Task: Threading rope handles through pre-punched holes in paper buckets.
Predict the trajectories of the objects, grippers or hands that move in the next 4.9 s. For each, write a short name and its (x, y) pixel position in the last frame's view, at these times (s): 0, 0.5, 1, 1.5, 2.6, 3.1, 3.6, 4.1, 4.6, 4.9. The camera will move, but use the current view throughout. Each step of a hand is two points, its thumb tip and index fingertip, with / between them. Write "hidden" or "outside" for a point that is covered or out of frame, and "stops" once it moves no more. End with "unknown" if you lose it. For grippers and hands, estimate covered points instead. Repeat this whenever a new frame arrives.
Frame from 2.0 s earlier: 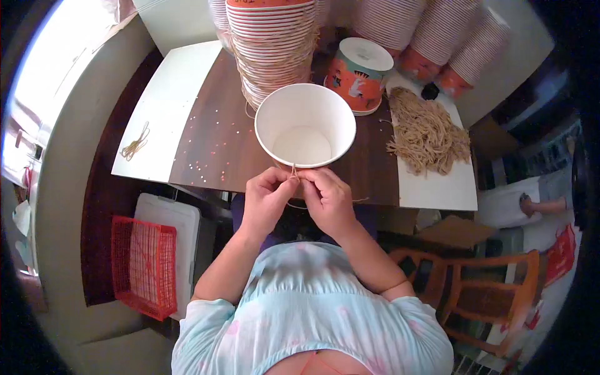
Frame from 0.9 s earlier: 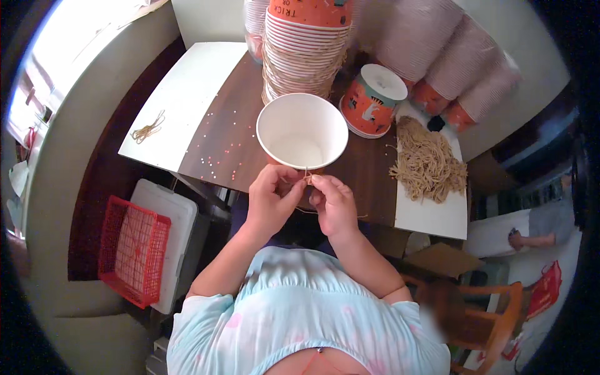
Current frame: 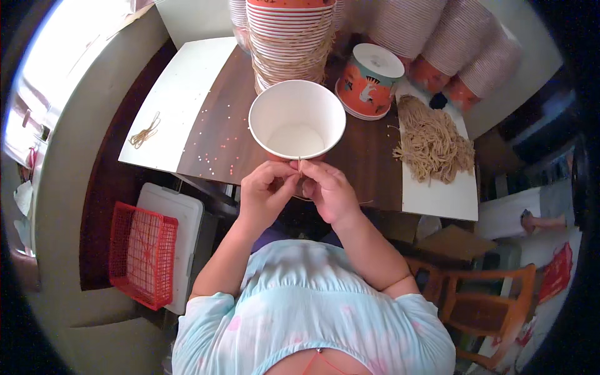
orange paper bucket with white interior: (297, 122) (296, 122) (290, 122) (292, 122) (290, 121) (291, 118) (289, 112) (330, 124) stops
tan rope handle: (300, 173) (299, 168) (299, 168) (266, 189) (303, 180) (311, 183) (312, 182) (317, 191) (352, 177) (325, 227)
left hand: (294, 177)/(294, 171) (287, 172)/(286, 169) (293, 174)/(295, 170) (287, 162)/(292, 152) (296, 193)/(292, 175) (306, 204)/(304, 206) (307, 214)/(306, 218) (263, 237)/(271, 238) (284, 238)/(288, 242) (277, 239)/(280, 246)
right hand: (307, 160)/(299, 164) (307, 163)/(306, 163) (314, 175)/(319, 162) (388, 145)/(385, 139) (308, 172)/(309, 164) (313, 156)/(308, 151) (314, 151)/(312, 147) (367, 154)/(367, 142) (304, 232)/(316, 226) (328, 231)/(333, 204)

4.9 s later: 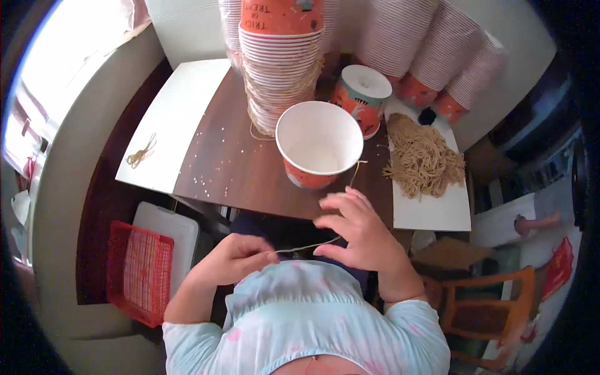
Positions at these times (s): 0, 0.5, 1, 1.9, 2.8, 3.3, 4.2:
orange paper bucket with white interior: (319, 144) (319, 144) (319, 144) (319, 144) (317, 168) (320, 182) (317, 183)
tan rope handle: (317, 245) (358, 185) (347, 184) (346, 181) (337, 228) (348, 230) (349, 227)
left hand: (271, 257)/(274, 263) (295, 201)/(309, 221) (299, 212)/(302, 225) (303, 216)/(302, 220) (274, 146)/(285, 133) (281, 157)/(293, 143) (292, 147)/(289, 150)
right hand: (320, 249)/(324, 223) (312, 217)/(309, 211) (317, 215)/(319, 211) (315, 216)/(317, 211) (355, 150)/(355, 148) (359, 162)/(360, 160) (354, 162)/(356, 161)

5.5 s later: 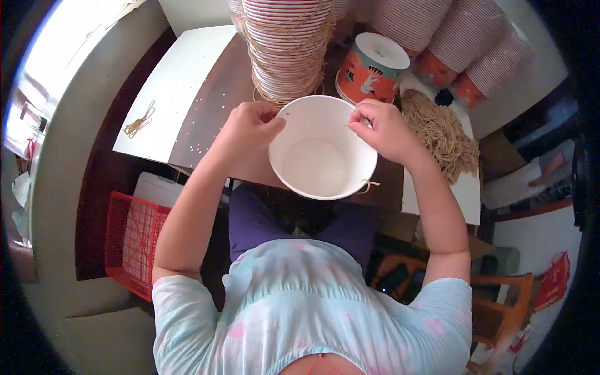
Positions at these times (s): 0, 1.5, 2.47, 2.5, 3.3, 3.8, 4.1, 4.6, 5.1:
orange paper bucket with white interior: (322, 148) (330, 148) (329, 151) (329, 151) (329, 151) (338, 130) (337, 129) (327, 130) (330, 151)
tan rope handle: (366, 188) (381, 173) (292, 121) (292, 121) (290, 121) (369, 110) (314, 136) (366, 110) (308, 167)
left hand: (284, 123)/(280, 119) (256, 131)/(250, 121) (274, 125)/(285, 116) (273, 125)/(284, 115) (275, 125)/(285, 116) (286, 131)/(287, 128) (286, 139)/(283, 147) (282, 163)/(284, 165) (299, 170)/(303, 161)
right hand: (354, 125)/(357, 122) (310, 121)/(314, 126) (297, 120)/(303, 127) (297, 120)/(303, 127) (295, 121)/(303, 128) (299, 127)/(302, 131) (307, 147)/(310, 127) (336, 170)/(344, 156) (294, 151)/(296, 141)

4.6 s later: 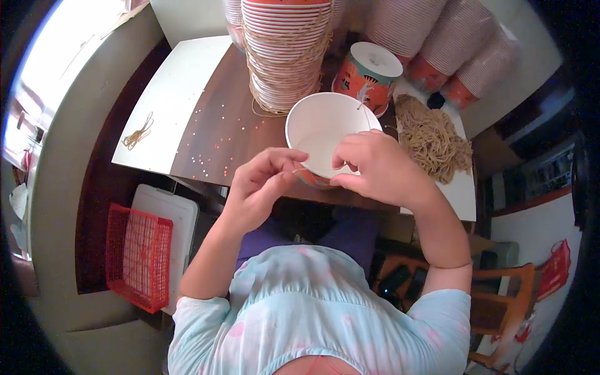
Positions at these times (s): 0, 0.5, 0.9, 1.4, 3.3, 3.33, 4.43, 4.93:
orange paper bucket with white interior: (330, 139) (333, 158) (329, 148) (327, 154) (287, 133) (287, 133) (286, 128) (286, 127)
tan rope handle: (366, 118) (311, 174) (301, 171) (293, 190) (284, 165) (284, 165) (274, 150) (275, 147)
left hand: (289, 172)/(291, 173) (305, 177)/(307, 169) (294, 178)/(296, 174) (280, 191)/(283, 187) (289, 190)/(286, 179) (288, 189)/(286, 180) (280, 179)/(278, 174) (277, 175)/(275, 172)
right hand: (338, 176)/(345, 162) (300, 159)/(301, 150) (317, 175)/(319, 170) (306, 205)/(310, 202) (302, 178)/(295, 177) (302, 178)/(295, 177) (300, 181)/(303, 171) (304, 177)/(306, 176)

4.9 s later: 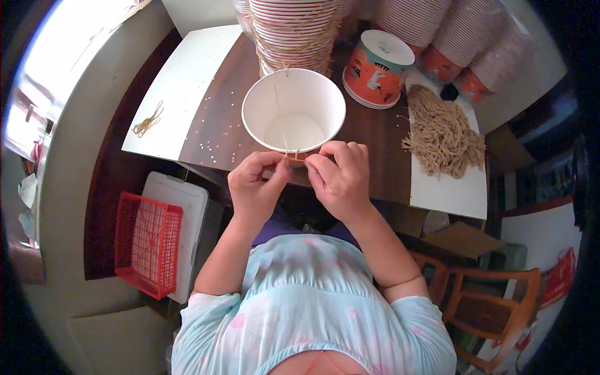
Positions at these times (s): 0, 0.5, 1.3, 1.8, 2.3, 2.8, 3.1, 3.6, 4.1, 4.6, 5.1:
orange paper bucket with white interior: (293, 113) (287, 112) (273, 129) (267, 131) outside outside outside stops
tan rope handle: (283, 134) (285, 131) (296, 130) (310, 159) outside (310, 20) stops
orange paper bucket with white interior: (378, 67) (378, 67) (378, 67) (378, 67) (378, 67) (378, 67) (377, 66) (387, 63) (407, 67) (320, 124) (331, 124)
short stack of orange paper buckets: hidden hidden hidden hidden hidden hidden (369, 101) (371, 104) (376, 88) (381, 70) (381, 70)
left hand: (283, 162)/(281, 159) (286, 171)/(287, 165) (281, 168)/(281, 173) (220, 150)/(239, 134) unknown
right hand: (311, 165)/(313, 164) (301, 172)/(302, 157) (316, 155)/(319, 114) (340, 130)/(330, 102) unknown

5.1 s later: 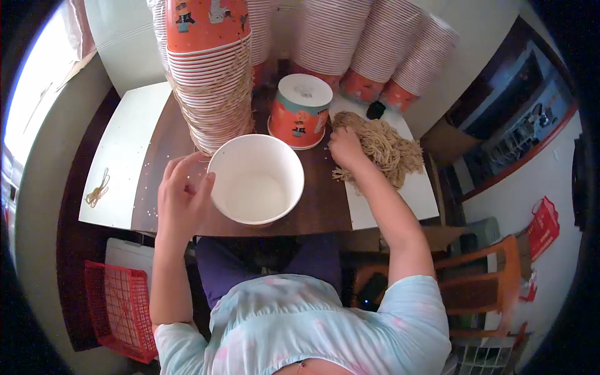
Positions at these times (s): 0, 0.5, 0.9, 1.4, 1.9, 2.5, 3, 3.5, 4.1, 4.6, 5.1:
orange paper bucket with white interior: (255, 180) (255, 180) (255, 180) (255, 180) (255, 180) (255, 180) (261, 183) (269, 188) stops
tan rope handle: hidden (310, 168) (306, 173) (292, 237) (275, 232) (278, 242) (309, 215) (306, 160) (305, 160) (304, 160) (231, 181)
left hand: (210, 176)/(201, 157) (298, 179)/(291, 165) (271, 181)/(273, 180) (279, 237)/(280, 230) (262, 228)/(271, 236) (269, 249)/(269, 247) (217, 158)/(218, 144) (218, 173)/(226, 171) (219, 173)/(227, 171) (213, 170)/(216, 168) (225, 176)/(229, 182)
right hand: (334, 150)/(335, 145) (321, 170)/(322, 165) (328, 179)/(329, 160) (288, 252)/(276, 206) (284, 230)/(282, 226) (283, 244)/(284, 239) (244, 160)/(249, 164) (239, 171)/(243, 173) (236, 171)/(241, 175) (237, 170)/(240, 172) (240, 179)/(241, 175)

